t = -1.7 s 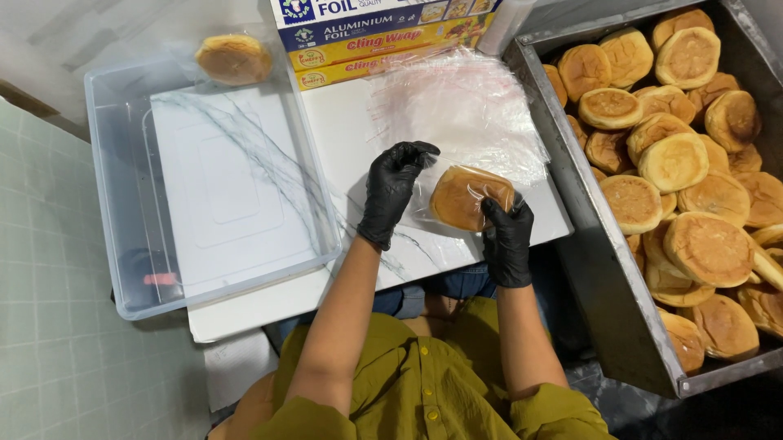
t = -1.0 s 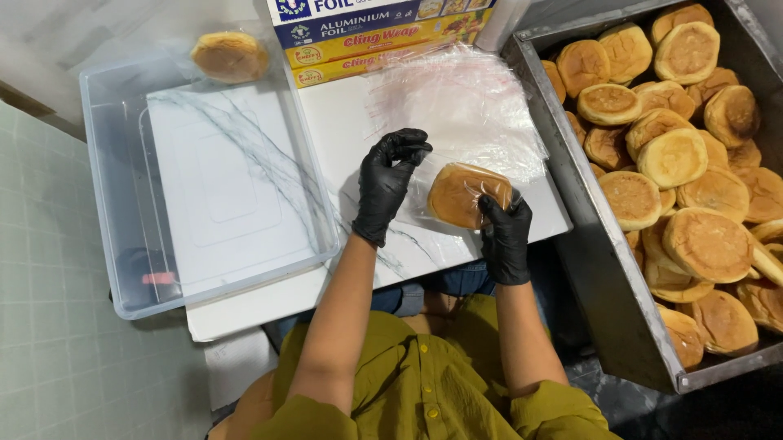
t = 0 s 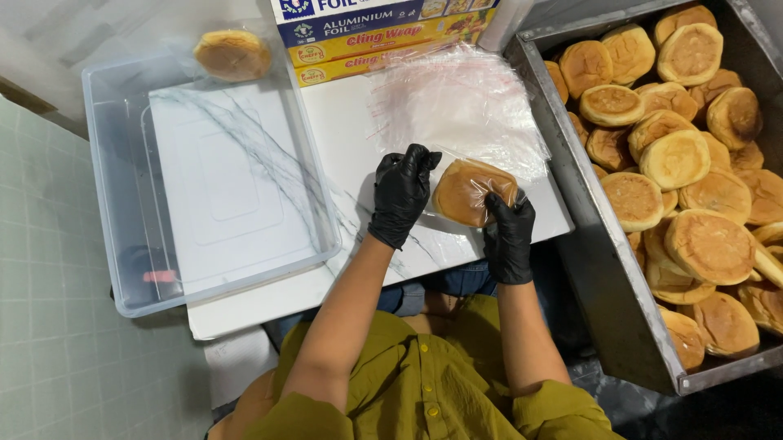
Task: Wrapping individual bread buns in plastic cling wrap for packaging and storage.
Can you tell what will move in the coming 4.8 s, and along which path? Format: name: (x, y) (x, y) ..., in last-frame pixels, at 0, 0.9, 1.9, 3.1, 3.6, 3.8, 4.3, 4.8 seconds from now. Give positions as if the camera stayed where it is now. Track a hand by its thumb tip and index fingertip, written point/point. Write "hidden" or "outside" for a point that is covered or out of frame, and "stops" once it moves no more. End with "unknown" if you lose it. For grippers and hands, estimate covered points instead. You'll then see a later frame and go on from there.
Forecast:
bread bun in clear plastic wrap: (473, 193) (484, 189) (474, 173) (448, 151) (462, 163) (463, 163) (466, 169) (473, 177)
left hand: (426, 157)/(430, 155) (415, 132)/(449, 130) (462, 172)/(464, 151) (434, 149)/(434, 132) (448, 161)/(448, 143) (448, 160)/(448, 143) (454, 164)/(456, 147) (467, 176)/(466, 153)
right hand: (486, 191)/(498, 180) (501, 188)/(508, 174) (511, 183)/(510, 174) (495, 193)/(505, 181) (500, 186)/(508, 183) (501, 182)/(511, 184) (510, 186)/(523, 186) (469, 191)/(488, 170)

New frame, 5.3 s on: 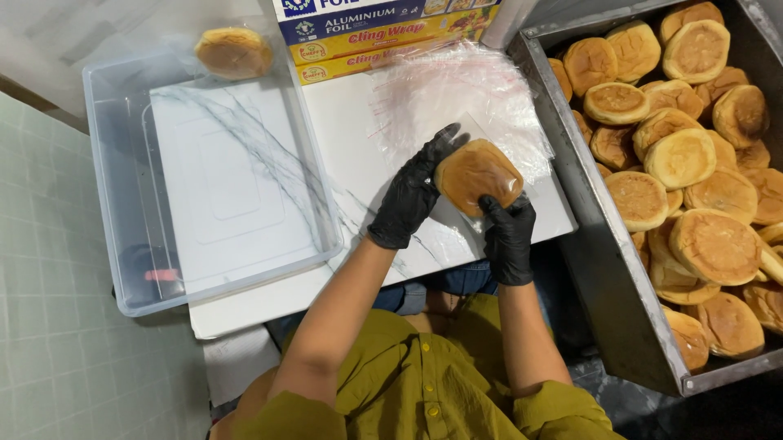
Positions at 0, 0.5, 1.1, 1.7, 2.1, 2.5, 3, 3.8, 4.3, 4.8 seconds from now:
bread bun in clear plastic wrap: (478, 178) (474, 186) (473, 187) (471, 189) (472, 190) (470, 188) (461, 186) (471, 198) (483, 201) (342, 136)
left hand: (467, 173)/(461, 138) (440, 147)/(429, 137) (437, 144)/(424, 132) (420, 137)/(409, 125) (427, 137)/(415, 122) (460, 150)/(477, 169) (468, 169)/(470, 163) (411, 134)/(400, 115) (462, 213)/(469, 180) (344, 153)/(325, 105)
right hand: (475, 186)/(493, 172) (474, 189)/(494, 173) (475, 195)/(492, 178) (473, 195)/(490, 179) (474, 193)/(490, 179) (459, 203)/(475, 191) (464, 224)/(476, 192) (466, 212)/(479, 196) (474, 209)/(482, 199) (508, 204)/(492, 193)

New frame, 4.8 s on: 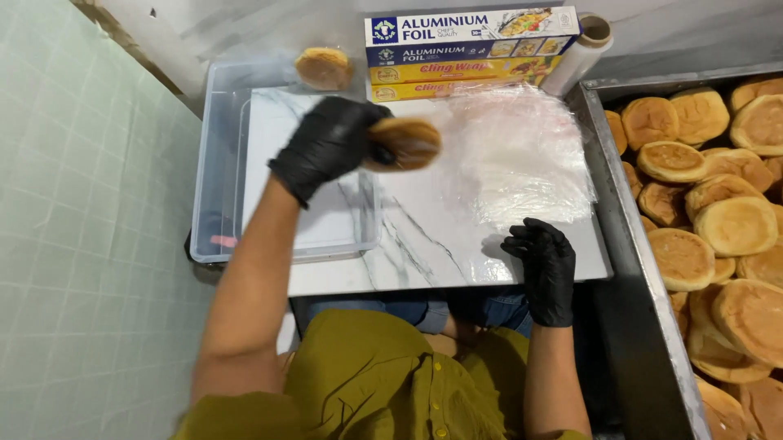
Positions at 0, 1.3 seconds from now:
bread bun in clear plastic wrap: (403, 143) (334, 89)
left hand: (401, 158)/(393, 116) (325, 103)/(318, 67)

